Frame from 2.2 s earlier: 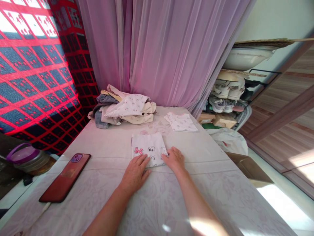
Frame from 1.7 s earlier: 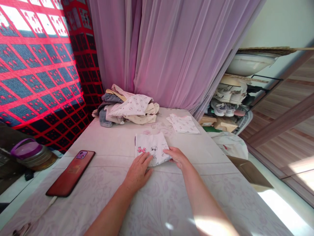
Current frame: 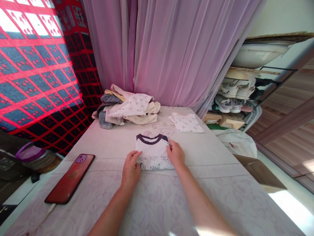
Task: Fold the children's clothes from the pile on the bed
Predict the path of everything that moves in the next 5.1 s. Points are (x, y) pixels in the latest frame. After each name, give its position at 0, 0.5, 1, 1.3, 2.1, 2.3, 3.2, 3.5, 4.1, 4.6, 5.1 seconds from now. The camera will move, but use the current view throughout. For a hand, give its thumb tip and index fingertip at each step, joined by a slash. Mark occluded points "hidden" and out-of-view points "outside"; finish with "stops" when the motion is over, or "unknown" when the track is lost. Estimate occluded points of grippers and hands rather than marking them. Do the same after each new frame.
left hand: (135, 166)/(142, 153) (150, 145)/(145, 138) (149, 147)/(147, 139) (150, 156)/(149, 148) (154, 165)/(152, 154) (146, 161)/(143, 152) (148, 149)/(144, 140) (148, 149)/(143, 140) (145, 147)/(143, 141) (162, 137)/(159, 137) (159, 135)/(159, 136)
right hand: (169, 147)/(169, 141) (156, 146)/(159, 138) (158, 147)/(159, 139) (154, 156)/(155, 147) (158, 163)/(158, 153) (162, 161)/(162, 152) (160, 146)/(162, 139) (161, 144)/(162, 137) (172, 143)/(169, 140) (167, 138)/(165, 137) (168, 137)/(166, 138)

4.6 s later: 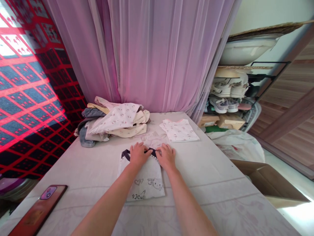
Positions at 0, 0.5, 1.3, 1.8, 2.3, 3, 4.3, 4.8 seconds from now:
left hand: (151, 151)/(149, 151) (149, 149)/(148, 150) (163, 168)/(160, 156) (148, 166)/(144, 153) (134, 166)/(128, 155) (136, 187)/(133, 172) (122, 205)/(118, 188) (119, 193)/(117, 196)
right hand: (158, 151)/(156, 150) (159, 150)/(158, 150) (166, 148)/(162, 145) (165, 149)/(162, 147) (165, 149)/(162, 146) (145, 183)/(146, 170) (162, 187)/(162, 176) (157, 178)/(161, 185)

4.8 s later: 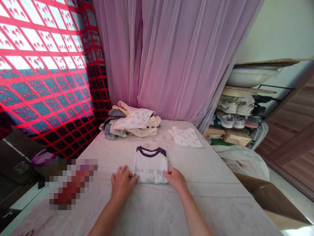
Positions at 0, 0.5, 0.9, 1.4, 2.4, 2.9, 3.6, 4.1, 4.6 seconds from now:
white child's shirt with dark collar: (151, 166) (150, 164) (176, 154) (190, 131) (187, 133) stops
left hand: (134, 176)/(131, 179) (141, 172)/(138, 161) (168, 150)/(166, 149) (184, 133)/(183, 131) (182, 134)/(179, 129) (181, 140)/(177, 134) (180, 142)/(178, 135) (169, 144)/(167, 142) (161, 146)/(160, 147)
right hand: (164, 171)/(166, 177) (162, 171)/(159, 164) (186, 149)/(182, 145) (200, 133)/(197, 131) (197, 134)/(195, 129) (198, 141)/(196, 137) (199, 140)/(197, 138) (184, 140)/(184, 137) (175, 133)/(176, 133)

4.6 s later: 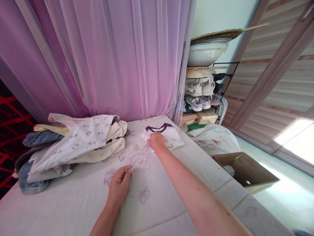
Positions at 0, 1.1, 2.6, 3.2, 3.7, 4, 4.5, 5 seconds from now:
left hand: (130, 170)/(131, 168) (131, 170)/(132, 169) (130, 171)/(132, 168) (133, 197)/(136, 188) outside/(102, 214) outside/(99, 218) outside/(100, 219) (70, 202)/(68, 185)
right hand: (148, 139)/(150, 137) (149, 136)/(152, 131) (160, 147)/(158, 142) (175, 197)/(164, 190) (172, 210)/(163, 201) (172, 211)/(165, 200) (161, 192)/(160, 181) (182, 180)/(178, 173)

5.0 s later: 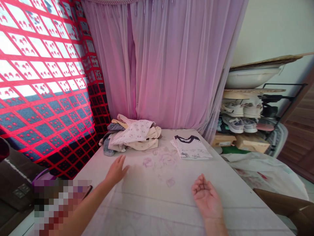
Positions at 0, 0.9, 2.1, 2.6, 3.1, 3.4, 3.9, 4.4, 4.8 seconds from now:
pale pink patterned child's pants: (136, 131) (137, 131) (169, 165) (173, 171) (173, 176) (175, 180) (171, 179) (165, 183) (164, 189)
left hand: (127, 165)/(126, 156) (120, 142)/(120, 142) (160, 160)/(161, 160) (158, 163)/(153, 153) (146, 183)/(150, 180) (149, 175)/(149, 177) (157, 155)/(150, 146) (135, 154)/(136, 152) (108, 157)/(106, 151)
right hand: (205, 181)/(203, 176) (202, 179)/(199, 175) (188, 176)/(184, 175) (197, 180)/(190, 175) (206, 178)/(193, 169) (213, 178)/(199, 170) (199, 180)/(198, 173) (200, 179)/(197, 176) (225, 171)/(219, 166)

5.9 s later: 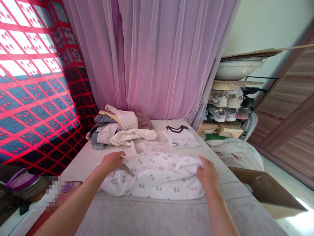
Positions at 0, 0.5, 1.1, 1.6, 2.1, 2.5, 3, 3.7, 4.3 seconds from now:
pale pink patterned child's pants: (155, 176) (155, 176) (154, 175) (160, 170) (157, 172) (160, 160) (136, 115) (145, 116) (145, 116)
cream child's garment: (130, 136) (130, 136) (136, 126) (134, 131) (134, 131) (134, 131) (134, 131) (143, 140) (148, 162)
left hand: (123, 157)/(125, 156) (132, 151)/(134, 152) (138, 142)/(138, 137) (131, 145)/(130, 147) (138, 179)/(140, 167) (140, 157)/(140, 156) (131, 119)/(129, 119) (136, 117)/(136, 118) (159, 166)/(163, 163)
right hand: (202, 166)/(200, 157) (199, 166)/(200, 160) (197, 165)/(199, 160) (199, 164)/(197, 158) (192, 164)/(189, 162) (204, 164)/(202, 162) (205, 163)/(203, 163) (200, 164)/(198, 163) (167, 168)/(163, 163)

